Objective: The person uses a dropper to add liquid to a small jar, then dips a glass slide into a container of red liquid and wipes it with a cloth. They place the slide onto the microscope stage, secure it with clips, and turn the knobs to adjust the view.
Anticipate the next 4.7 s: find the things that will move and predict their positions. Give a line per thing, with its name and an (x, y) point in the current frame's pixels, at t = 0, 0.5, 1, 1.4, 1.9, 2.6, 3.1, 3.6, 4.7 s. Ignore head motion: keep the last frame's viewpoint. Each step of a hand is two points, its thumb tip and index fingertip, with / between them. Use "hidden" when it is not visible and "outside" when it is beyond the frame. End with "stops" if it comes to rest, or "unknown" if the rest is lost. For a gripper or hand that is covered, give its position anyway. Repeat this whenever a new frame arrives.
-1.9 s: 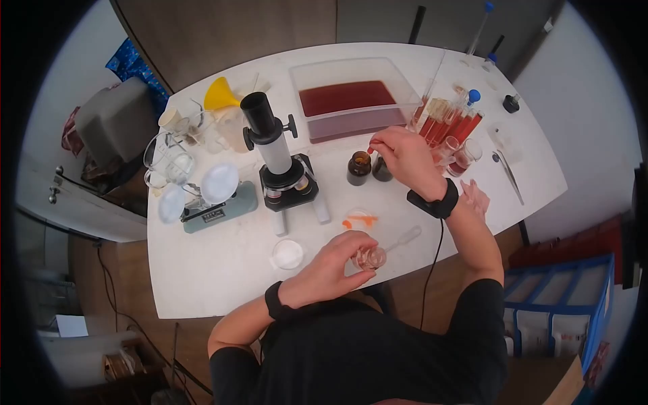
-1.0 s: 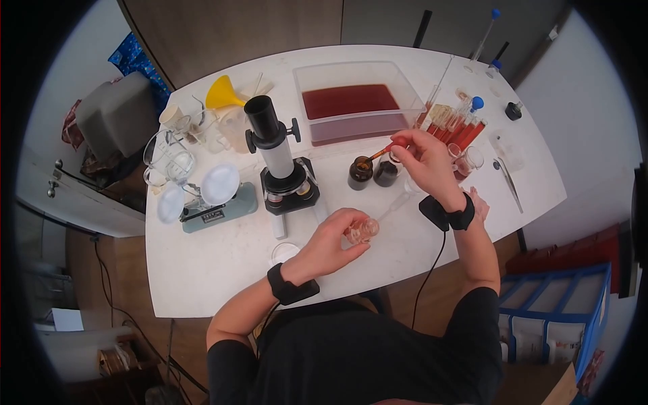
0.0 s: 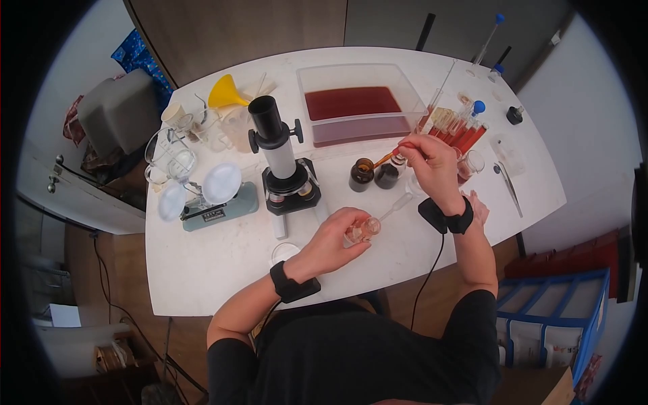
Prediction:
small stained glass flask: (362, 231) (362, 223) (359, 211) (359, 212) (360, 211) (367, 232) stops
glass dropper with red bulb: (390, 156) (389, 156) (428, 157) (412, 194) (417, 188) (390, 154) (386, 153) (388, 158) (411, 150)
clear plastic pipette: (386, 215) (384, 205) (379, 193) (380, 195) (381, 194) (392, 219) stops
left hand: (367, 245)/(368, 219) (366, 237)/(367, 211) (362, 226)/(363, 198) (364, 226)/(364, 198) (363, 225)/(363, 197) (369, 245)/(373, 220) (369, 245)/(370, 220) (372, 247)/(374, 221) (373, 247)/(377, 221)
right hand: (404, 149)/(403, 144) (400, 151)/(403, 144) (464, 155)/(463, 141) (430, 193)/(431, 181) (442, 186)/(441, 171) (407, 145)/(407, 139) (401, 147)/(400, 141) (402, 151)/(400, 147) (419, 142)/(421, 138)

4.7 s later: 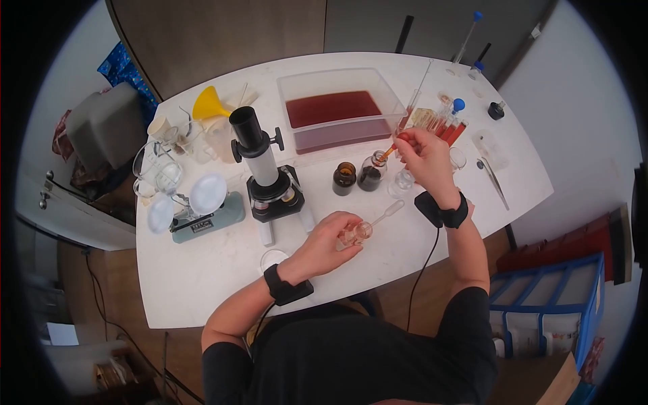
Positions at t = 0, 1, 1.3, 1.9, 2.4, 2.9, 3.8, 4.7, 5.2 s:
small stained glass flask: (355, 234) (355, 225) (355, 219) (353, 220) (353, 221) (350, 220) (351, 219) (355, 232) (355, 233)
glass dropper with red bulb: (390, 151) (412, 144) (429, 165) (388, 200) (391, 199) (390, 200) (398, 196) (413, 146) (388, 149)
clear plastic pipette: (378, 220) (377, 208) (377, 202) (375, 203) (375, 203) (370, 199) (372, 199) (379, 218) (379, 220)
left hand: (358, 248)/(360, 222) (359, 239)/(359, 213) (358, 233)/(357, 208) (359, 234)/(357, 209) (358, 235)/(356, 209) (355, 233)/(355, 208) (358, 232)/(355, 206) (358, 246)/(359, 221) (357, 248)/(358, 222)
right hand: (398, 142)/(400, 139) (426, 136)/(427, 134) (461, 156)/(459, 145) (406, 188)/(404, 184) (413, 188)/(408, 187) (408, 196)/(410, 187) (423, 191)/(419, 178) (427, 140)/(428, 138) (392, 144)/(395, 141)

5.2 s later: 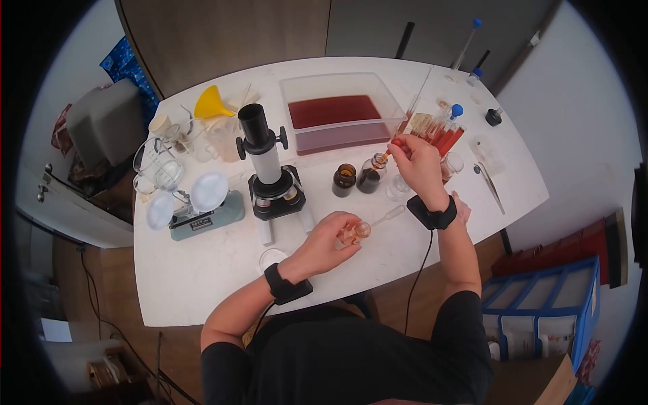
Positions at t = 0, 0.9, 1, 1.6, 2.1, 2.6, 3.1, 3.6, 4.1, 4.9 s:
small stained glass flask: (354, 233) (355, 232) (355, 232) (355, 232) (354, 229) (353, 217) (353, 217) (353, 218) (359, 220) (355, 253)
glass dropper with red bulb: (388, 152) (389, 152) (391, 151) (386, 154) (395, 150) (427, 141) (401, 190) (401, 191) (428, 147) (399, 146)
clear plastic pipette: (379, 221) (379, 219) (379, 219) (379, 219) (377, 215) (376, 201) (378, 199) (377, 199) (384, 204) (381, 246)
right hand: (392, 147)/(395, 144) (395, 146)/(397, 145) (397, 146)/(399, 144) (391, 148)/(394, 145) (409, 141)/(411, 138) (452, 135)/(450, 133) (421, 182)/(420, 176) (419, 185)/(418, 179) (454, 138)/(451, 135) (415, 131)/(416, 131)

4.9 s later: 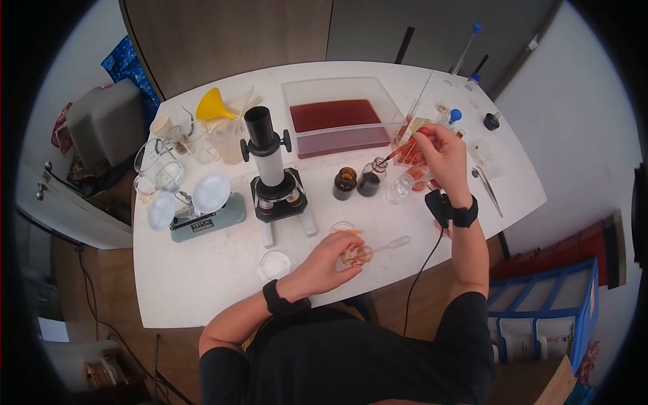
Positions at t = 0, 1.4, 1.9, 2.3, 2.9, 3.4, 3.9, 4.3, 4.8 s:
small stained glass flask: (356, 255) (353, 258) (350, 258) (348, 260) (337, 260) (334, 262) (332, 261) (346, 254) (359, 228)
glass dropper with red bulb: (400, 150) (399, 152) (396, 154) (396, 152) (397, 154) (387, 157) (379, 165) stops
clear plastic pipette: (382, 248) (378, 250) (374, 249) (371, 250) (358, 250) (353, 251) (351, 252) (367, 246) (381, 215)
left hand: (357, 268)/(362, 242) (354, 272)/(358, 246) (351, 272)/(356, 245) (350, 273)/(353, 246) (341, 274)/(341, 246) (338, 277)/(338, 249) (336, 277)/(339, 249) (348, 268)/(352, 241) (364, 244)/(366, 217)
right hand: (416, 135)/(416, 135) (411, 138)/(413, 137) (410, 140)/(412, 141) (409, 143)/(411, 142) (409, 149)/(411, 139) (393, 153)/(395, 143) (436, 168)/(439, 159) (426, 178)/(426, 170) (446, 167)/(444, 163)

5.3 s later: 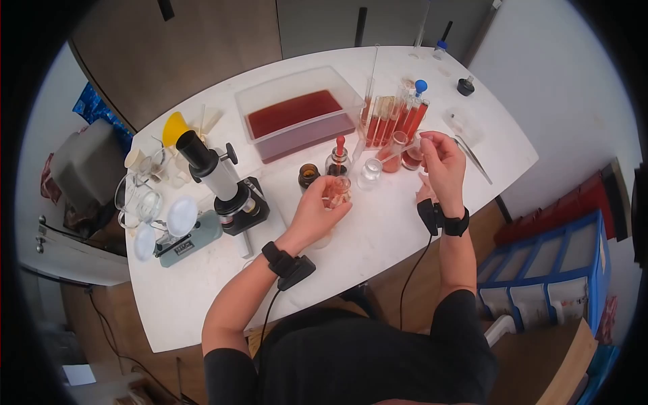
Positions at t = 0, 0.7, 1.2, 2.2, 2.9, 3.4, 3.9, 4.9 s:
small stained glass flask: (337, 192) (340, 194) (338, 195) (318, 223) (273, 291) (226, 304) (220, 299) (222, 299)
clear plastic pipette: (352, 165) (358, 167) (356, 170) (333, 194) (288, 283) (236, 298) (236, 294) (249, 294)
clear plastic pipette: (399, 153) (391, 159) (381, 165) (384, 158) (366, 166) stops
left hand: (347, 205)/(341, 183) (348, 207)/(341, 185) (346, 208)/(339, 186) (328, 237)/(322, 211) (280, 303)/(273, 274) (235, 314)/(217, 289) (226, 306)/(209, 291) (227, 307)/(212, 291)
right hand: (423, 141)/(420, 136) (424, 145)/(417, 135) (415, 148)/(409, 139) (395, 151)/(394, 147) (303, 285)/(286, 259) (254, 299)/(244, 289) (255, 287)/(257, 285) (262, 294)/(263, 281)

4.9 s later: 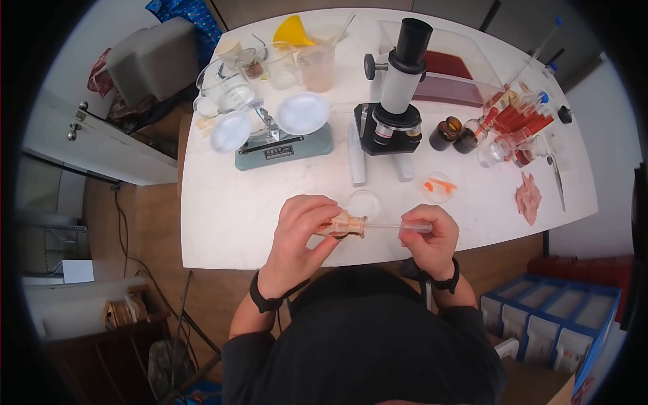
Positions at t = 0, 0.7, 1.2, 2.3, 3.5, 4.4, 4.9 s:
small stained glass flask: (340, 225) (327, 221) (331, 230) (331, 234) (311, 220) hidden hidden
clear plastic pipette: (380, 227) (348, 214) (364, 229) (373, 227) (421, 203) stops
left hand: (336, 236)/(337, 211) (335, 238)/(329, 203) (334, 242)/(330, 211) (328, 241)/(329, 221) (317, 233)/(304, 208) unknown
right hand: (396, 232)/(405, 217) (386, 230)/(385, 196) (381, 238)/(376, 208) (399, 227)/(400, 219) (445, 204)/(445, 198) (436, 208)/(439, 201) (434, 208)/(438, 200)

